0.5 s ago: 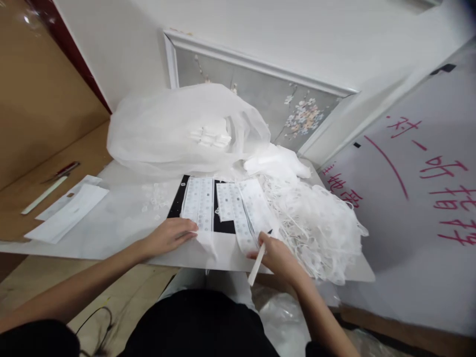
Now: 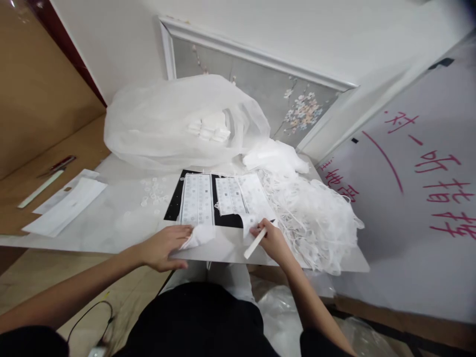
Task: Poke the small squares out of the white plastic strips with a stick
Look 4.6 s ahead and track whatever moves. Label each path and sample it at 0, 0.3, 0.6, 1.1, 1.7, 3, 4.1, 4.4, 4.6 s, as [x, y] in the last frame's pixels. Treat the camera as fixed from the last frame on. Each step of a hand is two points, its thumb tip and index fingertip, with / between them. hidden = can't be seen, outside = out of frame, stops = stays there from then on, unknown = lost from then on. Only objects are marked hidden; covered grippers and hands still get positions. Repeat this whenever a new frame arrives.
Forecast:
white poking stick: [256, 242] [278, 262] [269, 250] [277, 234] [286, 234] [254, 257] [258, 278] [264, 285] [266, 283]
stack of white plastic strips: [222, 206] [221, 216] [221, 217] [220, 216] [223, 212] [223, 216] stops
left hand: [184, 257]/[193, 239] [215, 206]/[216, 209] [229, 181]/[227, 179] [228, 182]/[233, 173] [242, 230]/[249, 222] [243, 220]/[243, 224] [231, 229]/[238, 231] stops
right hand: [253, 228]/[265, 233] [274, 246]/[287, 250] [270, 240]/[279, 245] [268, 224]/[271, 232] [275, 230]/[287, 232] [251, 245]/[262, 246] [253, 251]/[261, 261] [255, 258]/[265, 266] [255, 257]/[266, 265]

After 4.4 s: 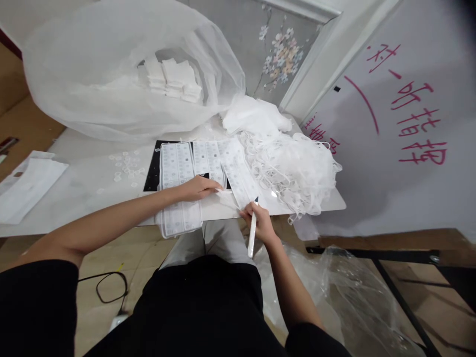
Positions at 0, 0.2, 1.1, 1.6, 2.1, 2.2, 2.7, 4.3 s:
white poking stick: [252, 232] [254, 231] [232, 225] [240, 229] [267, 219] [263, 222] [258, 230] [369, 103]
stack of white plastic strips: [207, 180] [207, 180] [205, 184] [204, 184] [213, 188] [213, 190] [213, 189] [229, 183]
left hand: [216, 189]/[223, 190] [217, 190]/[223, 191] [219, 215]/[226, 206] [177, 243]/[201, 207] [187, 234]/[203, 216] [185, 238]/[201, 221] [209, 236]/[218, 225] [196, 37]/[174, 49]
right hand: [242, 212]/[252, 217] [242, 212]/[252, 216] [229, 214]/[236, 212] [237, 219]/[235, 196] [252, 211]/[244, 207] [252, 214]/[246, 202] [254, 219]/[248, 205] [337, 43]/[343, 69]

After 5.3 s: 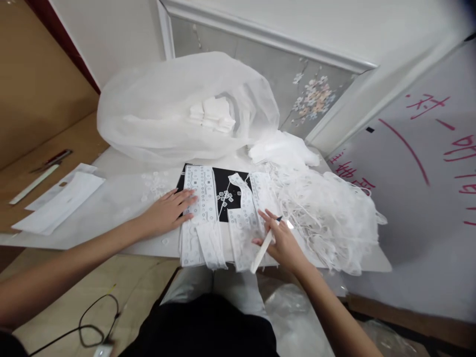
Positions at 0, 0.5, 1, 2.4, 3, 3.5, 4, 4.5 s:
white poking stick: [263, 249] [234, 231] [238, 189] [273, 249] [261, 224] [247, 205] [248, 204] [249, 199]
left hand: [193, 215]/[198, 198] [208, 249]/[219, 251] [226, 157]/[234, 156] [224, 244]/[237, 227] [219, 197]/[232, 195] [218, 205]/[233, 183] [232, 174]/[237, 167] [231, 176]/[233, 158]
right hand: [255, 237]/[259, 211] [231, 222]/[232, 199] [239, 179]/[238, 174] [269, 239]/[269, 215] [256, 214]/[259, 198] [251, 199]/[251, 189] [249, 199]/[248, 190] [250, 194]/[249, 186]

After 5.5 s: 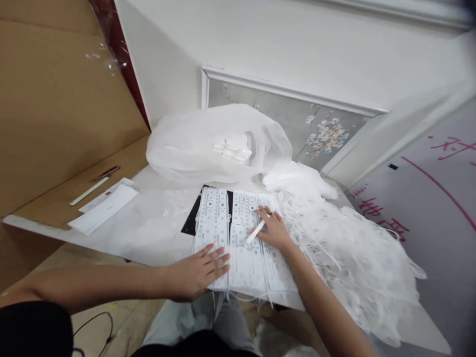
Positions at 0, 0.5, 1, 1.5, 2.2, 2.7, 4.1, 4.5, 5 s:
white poking stick: [257, 230] [261, 236] [234, 187] [231, 191] [231, 190] [226, 198] [241, 193] [238, 206] [234, 204]
stack of white plastic strips: [242, 243] [236, 239] [232, 247] [224, 224] [222, 218] [221, 218] [225, 223] [224, 221] [229, 234]
left hand: [208, 286]/[229, 268] [223, 289]/[239, 261] [211, 195]/[211, 190] [209, 189]/[213, 189] [208, 190]/[213, 192] [208, 189]/[213, 188] [208, 190]/[212, 192] [209, 189]/[213, 191] [210, 198]/[215, 187]
right hand: [252, 230]/[255, 211] [256, 234]/[256, 218] [217, 183]/[220, 189] [217, 191]/[218, 190] [217, 192]/[217, 191] [218, 194]/[210, 192] [228, 194]/[225, 191] [227, 196]/[221, 196] [217, 203]/[216, 202]

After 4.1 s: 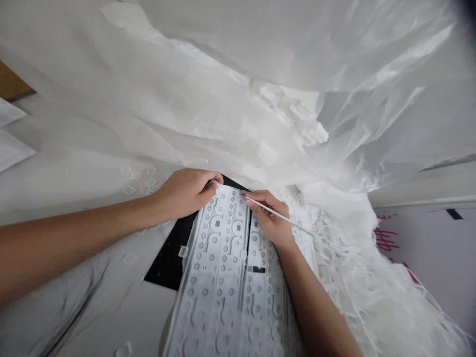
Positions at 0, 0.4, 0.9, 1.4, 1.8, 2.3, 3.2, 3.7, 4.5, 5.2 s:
white poking stick: [278, 214] [266, 235] [274, 255] [259, 265] [234, 290] [247, 271] [284, 267] [254, 283] [261, 313] [244, 345]
stack of white plastic strips: [239, 273] [240, 274] [244, 300] [238, 305] [238, 307] [241, 301] [245, 297] [245, 299] [247, 302] [246, 296]
left hand: [215, 184]/[220, 186] [219, 186]/[223, 188] [217, 204]/[228, 179] [213, 217]/[227, 206] [213, 230]/[227, 211] [209, 233]/[232, 205] [213, 236]/[228, 213] [211, 248]/[228, 228] [200, 266]/[229, 228] [199, 264]/[237, 221]
right hand: [250, 203]/[247, 196] [246, 205]/[237, 201] [235, 235]/[232, 228] [224, 241]/[221, 236] [220, 243]/[210, 237] [231, 234]/[225, 230] [250, 244]/[247, 236] [242, 245]/[236, 240] [220, 283]/[216, 274] [215, 289]/[203, 282]

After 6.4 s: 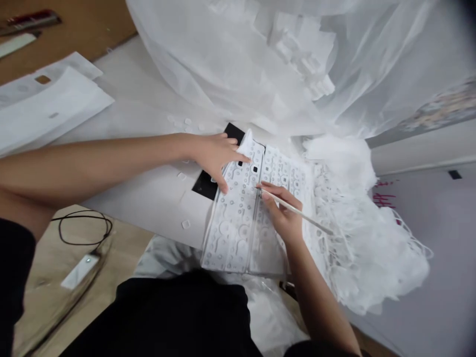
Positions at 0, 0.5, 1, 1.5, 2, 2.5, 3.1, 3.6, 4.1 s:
white poking stick: [295, 210] [288, 213] [288, 217] [280, 222] [273, 227] [334, 201] [312, 161] [306, 160] [299, 167]
stack of white plastic strips: [258, 210] [258, 207] [257, 208] [259, 207] [260, 208] [261, 212] [257, 205] [261, 193] [261, 194]
left hand: [229, 188]/[250, 162] [233, 186]/[249, 160] [234, 187]/[249, 159] [233, 188]/[248, 159] [231, 188]/[248, 161] [238, 179]/[243, 159] [272, 186]/[271, 175] [273, 183]/[275, 171] [274, 183]/[274, 172]
right hand: [262, 195]/[260, 190] [258, 202]/[256, 197] [257, 203]/[254, 197] [256, 205]/[251, 199] [263, 199]/[256, 192] [301, 179]/[299, 174] [291, 149]/[285, 149] [282, 151]/[279, 148] [279, 154]/[274, 150]

